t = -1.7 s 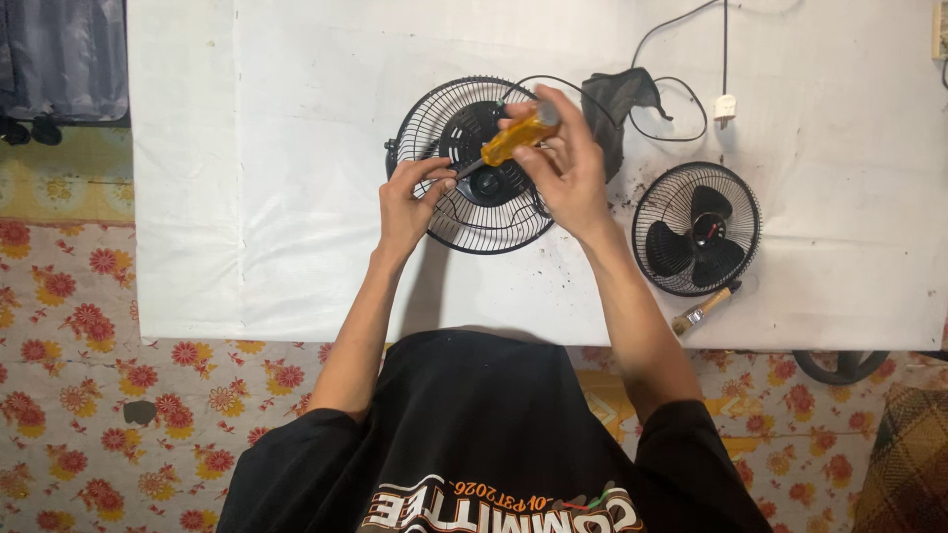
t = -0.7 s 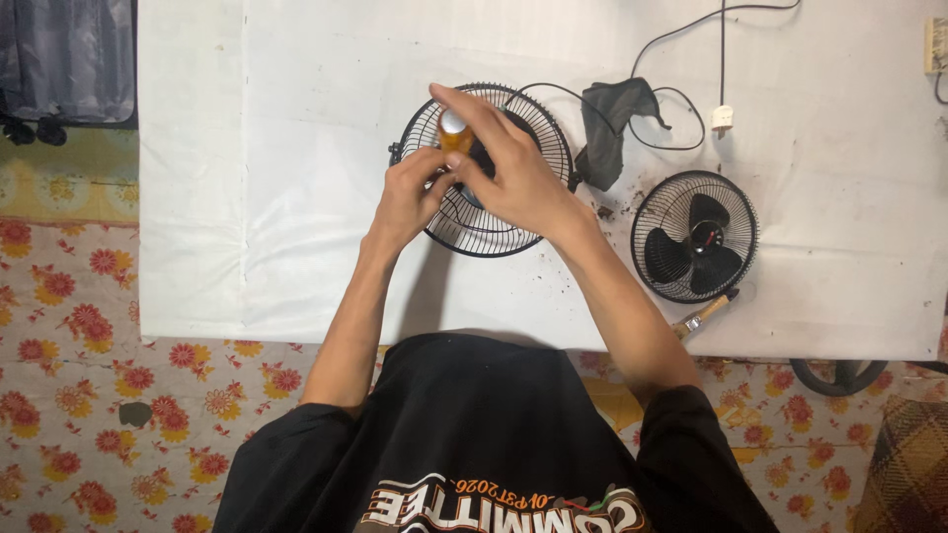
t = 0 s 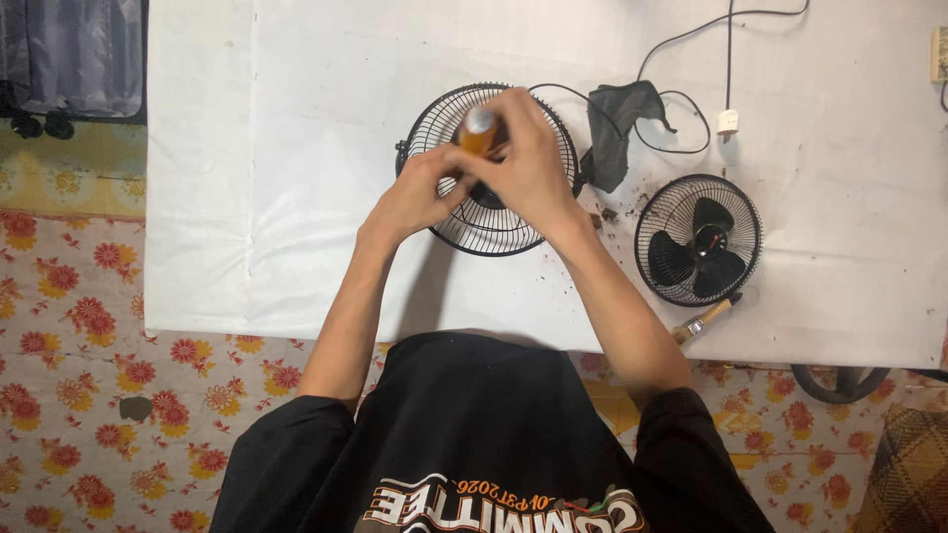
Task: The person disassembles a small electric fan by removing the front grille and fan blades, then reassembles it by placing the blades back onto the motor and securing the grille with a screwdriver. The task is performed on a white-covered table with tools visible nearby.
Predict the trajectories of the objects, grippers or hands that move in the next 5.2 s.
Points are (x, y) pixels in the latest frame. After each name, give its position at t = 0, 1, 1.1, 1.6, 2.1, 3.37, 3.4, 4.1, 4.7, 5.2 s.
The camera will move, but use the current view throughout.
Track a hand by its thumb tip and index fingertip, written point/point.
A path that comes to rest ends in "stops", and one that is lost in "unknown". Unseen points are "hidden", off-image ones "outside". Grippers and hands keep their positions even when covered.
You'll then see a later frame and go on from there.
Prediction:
yellow-handled screwdriver: (474, 142) (472, 148) (483, 141) (477, 143) (474, 144) (471, 138) (474, 140) (483, 82) (491, 67) (496, 63)
left hand: (468, 184)/(475, 167) (469, 181)/(470, 159) (469, 179)/(476, 159) (475, 173)/(466, 160) (474, 185)/(475, 169) (474, 177)/(468, 160) (473, 175)/(467, 160) (465, 136)/(464, 114) (471, 123)/(472, 109) (459, 134)/(472, 104)
right hand: (449, 157)/(474, 113) (460, 163)/(465, 83) (461, 164)/(466, 87) (462, 162)/(476, 105) (460, 161)/(471, 113) (453, 154)/(464, 112) (454, 157)/(460, 112) (464, 111)/(480, 46) (477, 77)/(496, 20) (480, 77)/(499, 20)

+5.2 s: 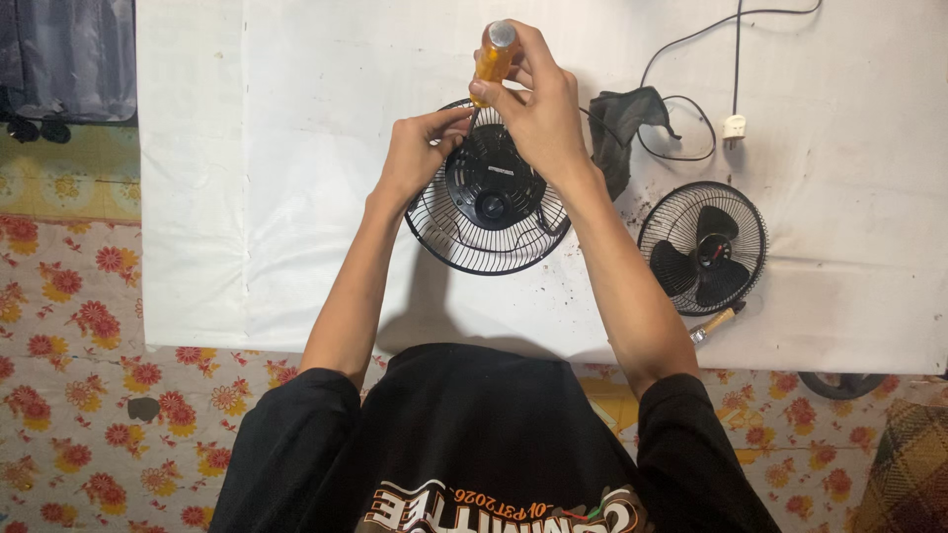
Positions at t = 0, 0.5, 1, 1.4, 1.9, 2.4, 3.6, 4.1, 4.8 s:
yellow-handled screwdriver: (490, 71) (488, 76) (476, 83) (484, 79) (464, 78) (477, 70) (475, 60) (478, 63) (488, 53)
left hand: (456, 140)/(469, 110) (458, 139)/(465, 106) (460, 135)/(470, 104) (472, 136)/(470, 116) (476, 131)/(474, 113) (474, 123)/(477, 105) (476, 113)/(479, 106) (482, 117)/(475, 109) (482, 103)/(477, 95)
right hand: (474, 86)/(493, 27) (475, 90)/(486, 32) (464, 100)/(465, 43) (455, 94)/(471, 48) (456, 102)/(474, 54) (457, 89)/(467, 43) (461, 85)/(482, 43) (463, 90)/(482, 56) (467, 76)/(485, 38)

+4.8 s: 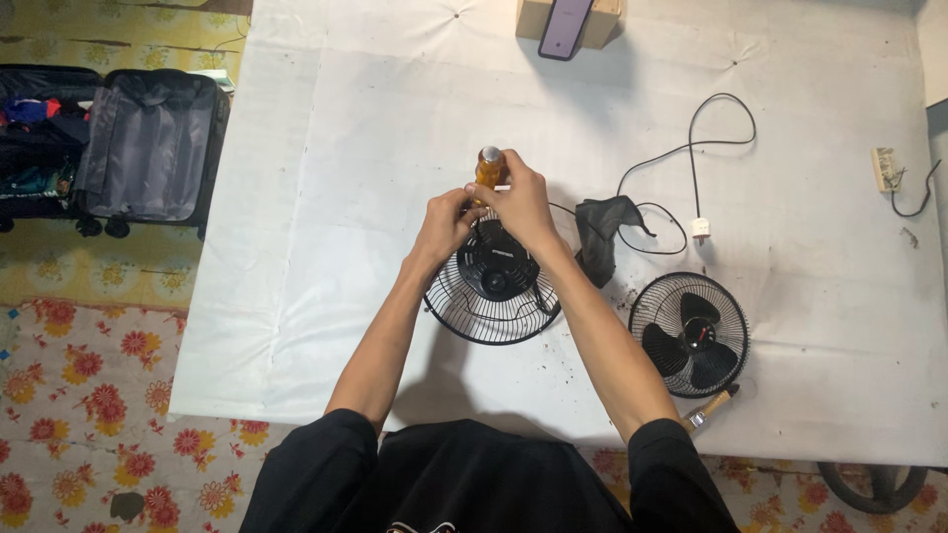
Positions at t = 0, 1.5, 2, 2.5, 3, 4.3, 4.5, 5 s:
yellow-handled screwdriver: (487, 173) (481, 177) (480, 182) (480, 177) (540, 172) (550, 184) stops
left hand: (483, 209)/(478, 203) (489, 237)/(476, 213) (483, 220)/(469, 214) (478, 218)/(473, 207) (506, 220)/(522, 204) (512, 234)/(526, 219) (511, 234)/(525, 222) (524, 226)/(522, 220)
right hand: (472, 188)/(485, 164) (474, 165)/(471, 137) (473, 170)/(469, 138) (469, 169)/(476, 135) (539, 160)/(554, 129) (553, 173)/(558, 139) (550, 176)/(550, 142) (553, 167)/(567, 141)

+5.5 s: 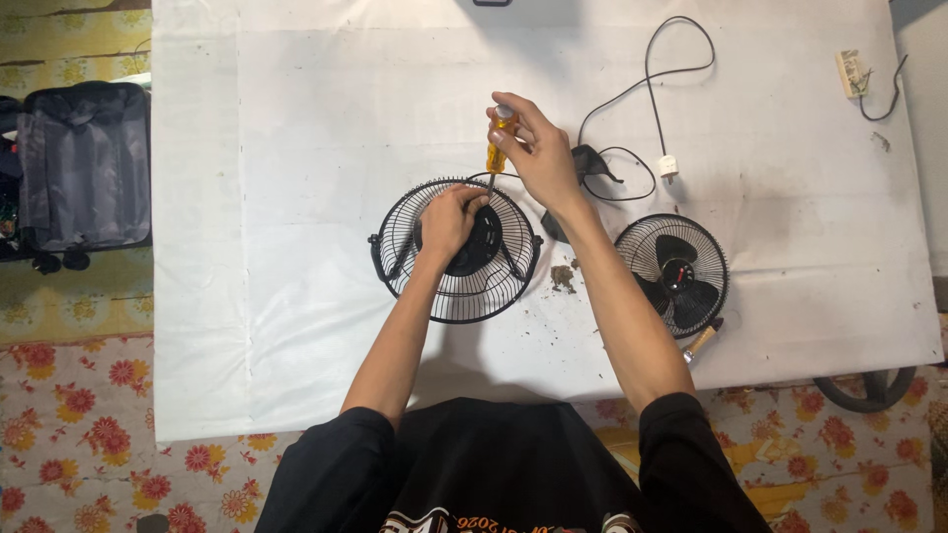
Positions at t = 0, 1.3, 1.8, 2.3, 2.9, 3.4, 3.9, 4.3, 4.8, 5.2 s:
right hand: (492, 136)/(494, 97) (490, 164)/(492, 123) (497, 142)/(509, 96) (485, 152)/(492, 102) (485, 149)/(489, 109) (493, 143)/(505, 87) stops

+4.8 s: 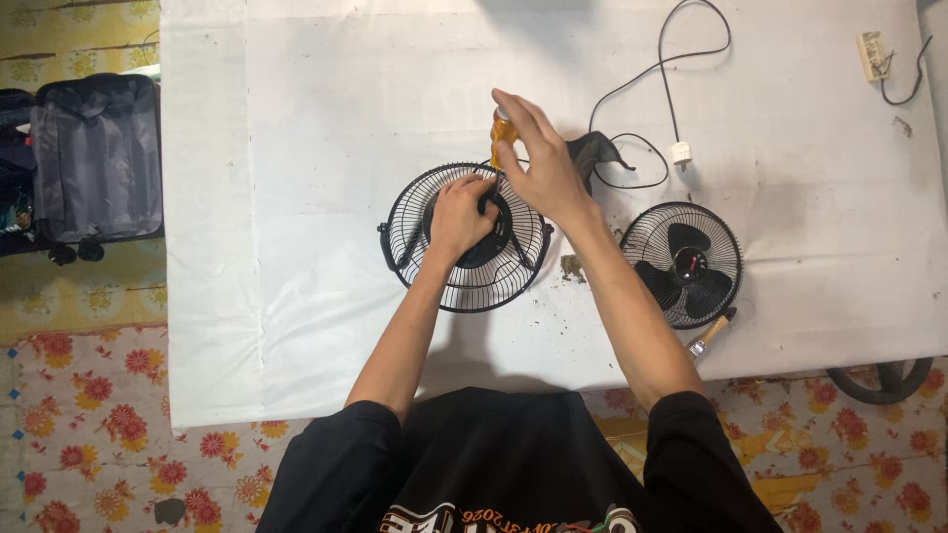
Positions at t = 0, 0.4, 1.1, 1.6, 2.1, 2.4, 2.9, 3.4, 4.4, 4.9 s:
yellow-handled screwdriver: (501, 144) (502, 143) (507, 149) (509, 152) (502, 154) (500, 150) (511, 146) (565, 230) (562, 249) (566, 238)
left hand: (490, 207)/(494, 180) (489, 207)/(494, 181) (498, 199)/(491, 190) (501, 202)/(494, 189) (494, 202)/(492, 191) (493, 201)/(492, 189) (487, 196)/(490, 174) (369, 276)/(373, 236) (416, 253)/(380, 219) (392, 228)/(381, 219)
right hand: (496, 142)/(495, 93) (498, 139)/(503, 90) (494, 149)/(506, 100) (489, 152)/(507, 97) (490, 153)/(502, 111) (488, 151)/(500, 110) (497, 149)/(506, 119) (545, 230)/(553, 219) (542, 255)/(547, 220) (541, 230)/(548, 221)

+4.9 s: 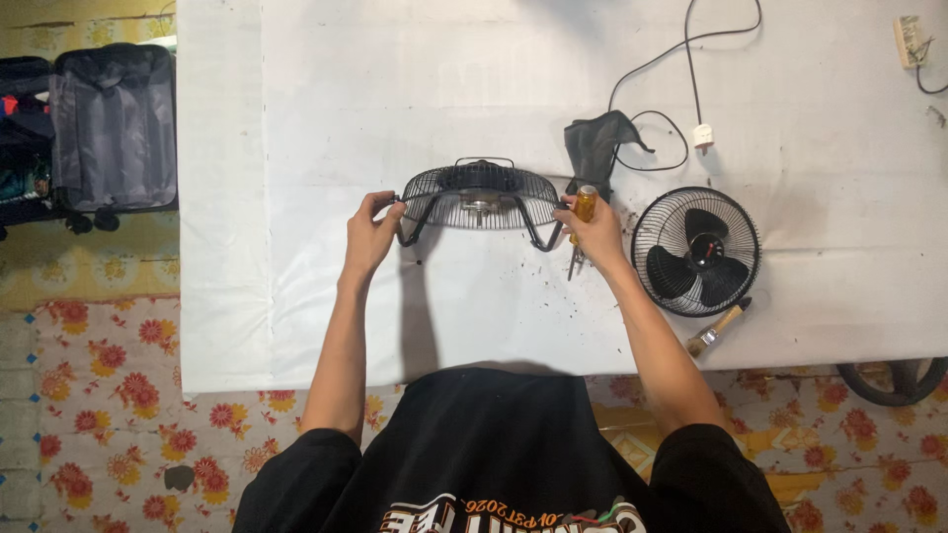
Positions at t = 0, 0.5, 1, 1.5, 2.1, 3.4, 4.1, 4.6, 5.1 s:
yellow-handled screwdriver: (581, 222) (573, 215) (578, 224) (580, 229) (605, 291) (594, 296) stops
round black front grille: (696, 252) (696, 252) (696, 252) (696, 252) (696, 252) (685, 250) (718, 272) (705, 253) (710, 229)
black three-blade fan propeller: (698, 258) (698, 258) (698, 258) (698, 258) (698, 258) (663, 266) (685, 285) (664, 273) (656, 265)
left hand: (400, 205)/(389, 195) (400, 182)/(390, 205) (393, 198)/(388, 194) (395, 201)/(375, 187) (552, 287)/(563, 268) (606, 271)/(593, 244) (635, 291)/(620, 261) (626, 272)/(602, 244) (625, 257)/(596, 226)
right hand: (555, 212)/(563, 201) (552, 192)/(562, 203) (552, 201)/(563, 206) (558, 204)/(566, 216) (584, 286)/(602, 279) (678, 297)/(690, 298) (724, 300)/(741, 311) (705, 288)/(699, 298) (705, 270)/(704, 276)

